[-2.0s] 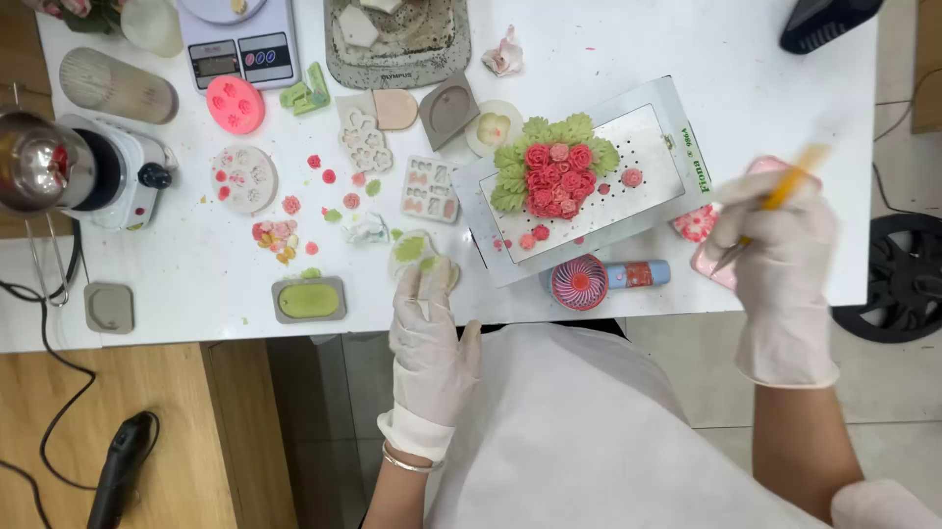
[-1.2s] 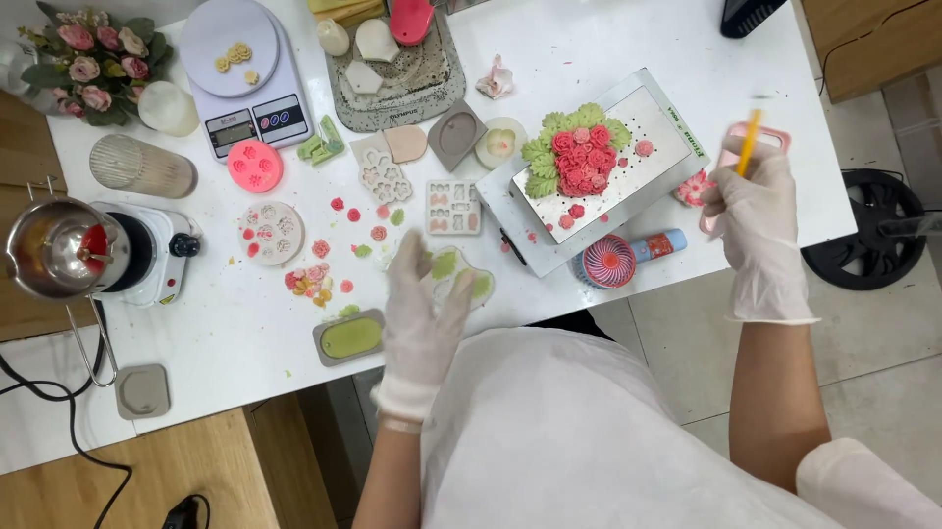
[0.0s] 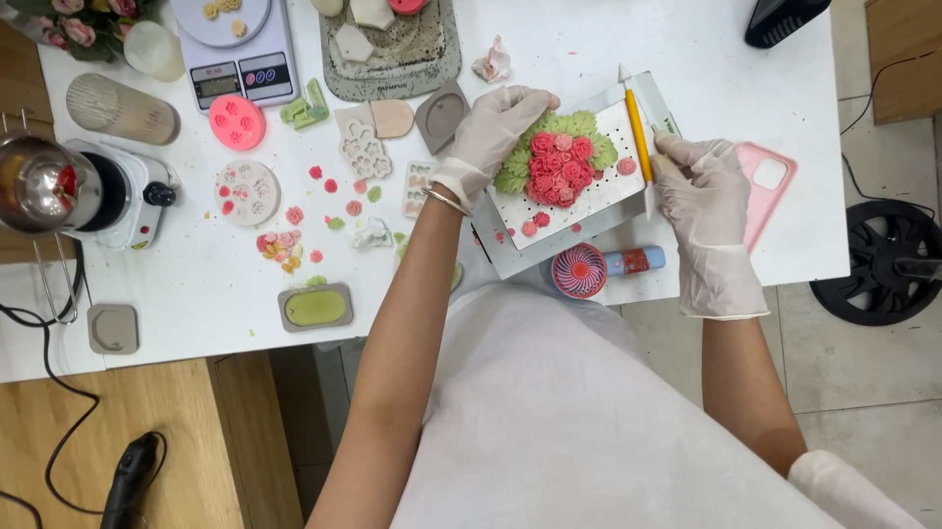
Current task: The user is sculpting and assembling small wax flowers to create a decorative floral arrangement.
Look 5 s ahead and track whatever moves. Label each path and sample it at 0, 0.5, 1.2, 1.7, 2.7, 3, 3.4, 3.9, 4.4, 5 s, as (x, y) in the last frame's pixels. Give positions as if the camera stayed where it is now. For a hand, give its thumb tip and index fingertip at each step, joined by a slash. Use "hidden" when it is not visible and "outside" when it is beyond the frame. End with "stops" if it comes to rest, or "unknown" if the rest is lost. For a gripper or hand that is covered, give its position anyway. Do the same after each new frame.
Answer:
small pale pink wax rose: (626, 166) (617, 161) (605, 154) (606, 162) (562, 209) (545, 185) (545, 186) (544, 184) (544, 180) (529, 191)
left hand: (545, 98)/(554, 107) (533, 103)/(542, 108) (523, 114)/(517, 94) (525, 146)/(507, 115) (558, 218)/(559, 202) (540, 191)/(538, 175) (539, 191)/(536, 174) (540, 189)/(530, 176) (535, 181)/(514, 165) (537, 204)/(520, 190)
right hand: (653, 155)/(658, 139) (625, 180)/(638, 160) (604, 160)/(620, 147) (608, 164)/(615, 150) (597, 222)/(599, 205) (638, 207)/(644, 192) (639, 214)/(646, 198) (643, 215)/(649, 199) (648, 216)/(657, 197) (633, 221)/(639, 196)

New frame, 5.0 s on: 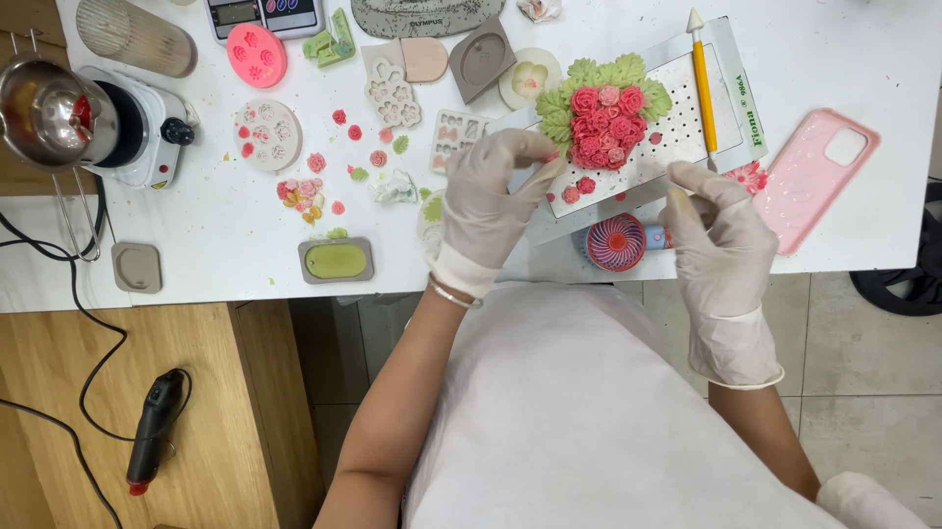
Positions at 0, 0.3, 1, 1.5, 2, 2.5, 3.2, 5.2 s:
small pale pink wax rose: (552, 156) (496, 189) (500, 176) (542, 159) (586, 141) (547, 154) hidden hidden
long gold spoon: hidden hidden hidden hidden hidden hidden (37, 144) (187, 126)
left hand: (559, 171)/(542, 153) (507, 202)/(492, 175) (496, 186)/(491, 157) (570, 146)/(581, 126) (584, 140)/(578, 111) (431, 200)/(414, 177) (105, 221)/(0, 240) (63, 180)/(6, 170)
right hand: (665, 198)/(677, 171) (564, 193)/(585, 123) (559, 217)/(557, 188) (635, 245)/(641, 221) (657, 249)/(658, 226) (610, 283)/(611, 267) (161, 207)/(160, 121) (254, 116)/(249, 120)

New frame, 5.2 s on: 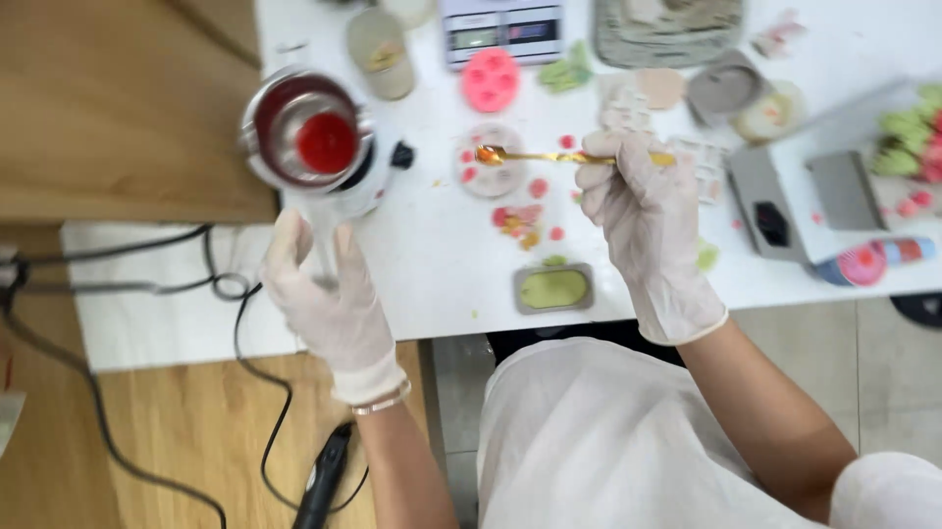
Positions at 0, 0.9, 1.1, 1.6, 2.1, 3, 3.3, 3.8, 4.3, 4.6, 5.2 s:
small pale pink wax rose: hidden (906, 177) (905, 170) (905, 176) (911, 183) (897, 168) (883, 169) (894, 161) (912, 157) (906, 158) (896, 159)
long gold spoon: (567, 157) outside outside outside outside outside outside outside outside outside outside
left hand: (369, 224)/(298, 217) (905, 186)/(911, 162) (902, 179)/(910, 157) (895, 187)/(905, 160) (902, 185)/(893, 180) (895, 173)/(876, 156) (885, 175)/(864, 156) (896, 164)/(879, 143) (904, 159)/(900, 133) (893, 170)/(909, 139) (887, 171)/(897, 140)
right hand: (631, 145)/(598, 150) outside outside outside outside outside outside outside outside outside outside

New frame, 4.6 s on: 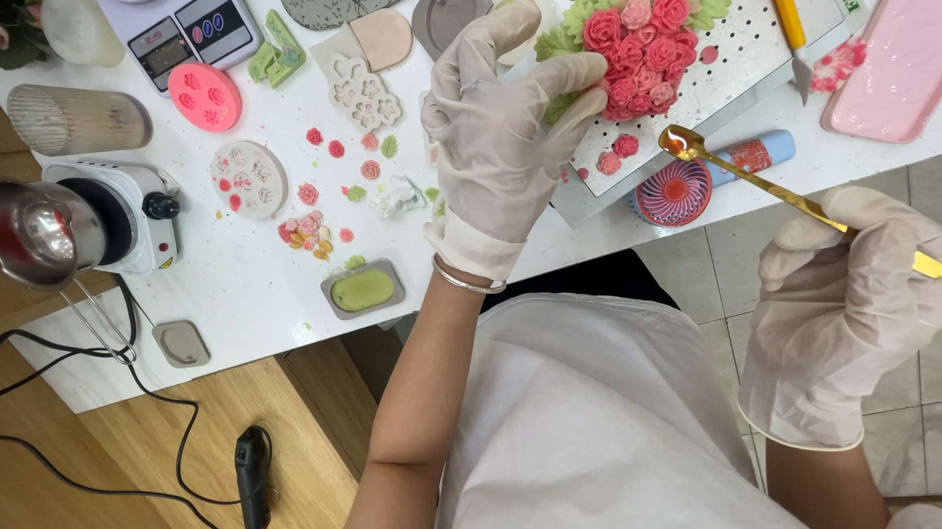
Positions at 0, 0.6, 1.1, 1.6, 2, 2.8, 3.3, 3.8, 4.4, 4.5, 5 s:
long gold spoon: (798, 203) (782, 199) (772, 197) (776, 193) (788, 189) (757, 150) (738, 152) (691, 168) (868, 172) (882, 169) (877, 173)
left hand: (597, 104)/(589, 62) (598, 102)/(587, 61) (596, 99)/(587, 45) (607, 106)/(593, 54) (627, 108)/(619, 66) (619, 102)/(610, 70) (622, 98)/(611, 67) (623, 100)/(615, 67) (635, 119)/(629, 76) (631, 116)/(624, 66) (599, 96)/(597, 59)
right hand: (890, 253)/(832, 243) (870, 247)/(820, 237) (850, 231)/(812, 232) (861, 238)/(817, 232) (877, 230)/(824, 224) (833, 191)/(795, 190) (800, 203)/(783, 201) (710, 216)/(707, 203) (930, 276)/(872, 226) (930, 274)/(873, 225) (879, 247)/(832, 213)

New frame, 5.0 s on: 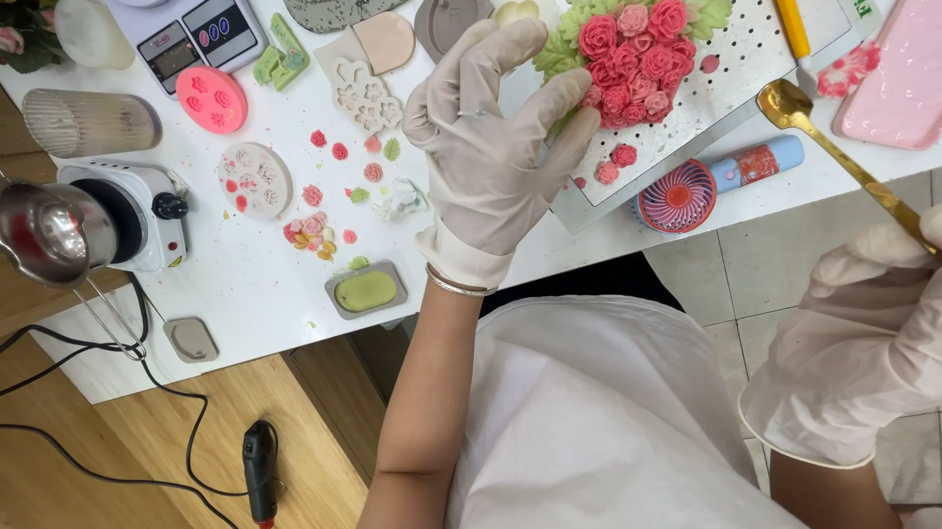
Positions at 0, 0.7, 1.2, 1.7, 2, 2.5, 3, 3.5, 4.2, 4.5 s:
small pale pink wax rose: (592, 96) (582, 97) (580, 101) (589, 102) (571, 102) stops
long gold spoon: (876, 191) (857, 197) (810, 216) (800, 220) (804, 220) (349, 237) (69, 226) (99, 197) (549, 237) (785, 288)
steel melting pot with wire handle: (47, 234) (47, 234) (47, 234) (47, 234) (47, 234) (47, 234) (65, 228) (65, 232) (26, 232) (26, 232)
left hand: (588, 114)/(582, 79) (585, 108)/(565, 77) (580, 112)/(564, 83) (583, 121)/(588, 84) (548, 150)/(514, 82) (139, 338)/(60, 366) (155, 293)/(170, 293) (148, 307)/(160, 307) (159, 256)/(118, 237) (608, 136)/(612, 98)
right hand: (876, 267)/(831, 230) (895, 286)/(840, 252) (890, 288)/(836, 261) (879, 285)/(825, 264) (881, 286)/(826, 266) (399, 232)/(386, 228) (57, 210)/(64, 212) (76, 164)/(97, 178) (636, 274)/(590, 255) (900, 355)/(816, 329)

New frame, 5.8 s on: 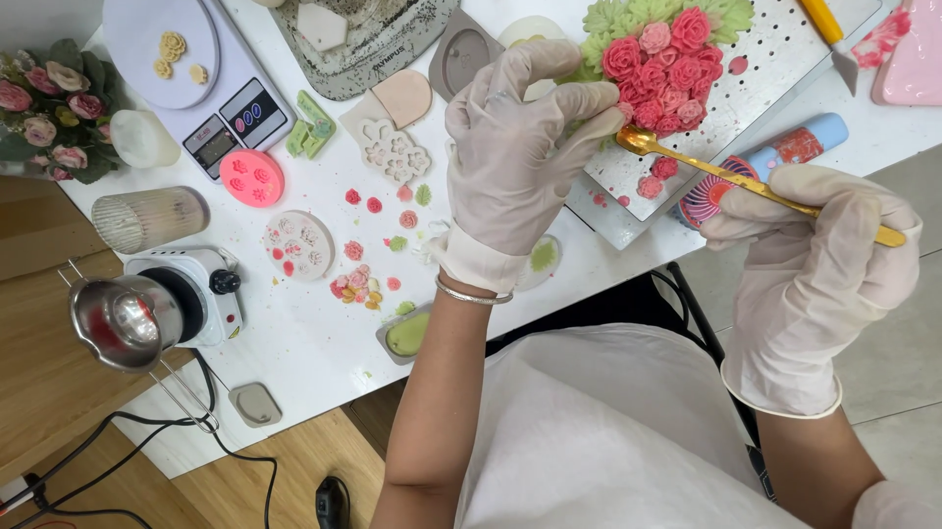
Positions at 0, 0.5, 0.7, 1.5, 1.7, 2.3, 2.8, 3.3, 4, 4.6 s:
long gold spoon: (755, 187) (751, 188) (748, 189) (816, 223) (784, 212) (720, 199) (780, 244) (855, 254) (881, 269) (919, 291)
left hand: (616, 129)/(610, 95) (617, 128)/(610, 94) (619, 126)/(610, 94) (624, 121)/(609, 91) (624, 124)/(611, 93) (622, 128)/(611, 96) (623, 124)/(609, 92) (621, 115)/(602, 80) (639, 122)/(595, 50) (632, 111)/(561, 28)
right hand: (861, 216)/(798, 211) (842, 219)/(776, 204) (834, 230)/(777, 217) (927, 285)/(847, 259) (891, 270)/(824, 245) (793, 240)/(776, 219) (879, 308)/(798, 275) outside/(880, 295) outside/(909, 322) outside

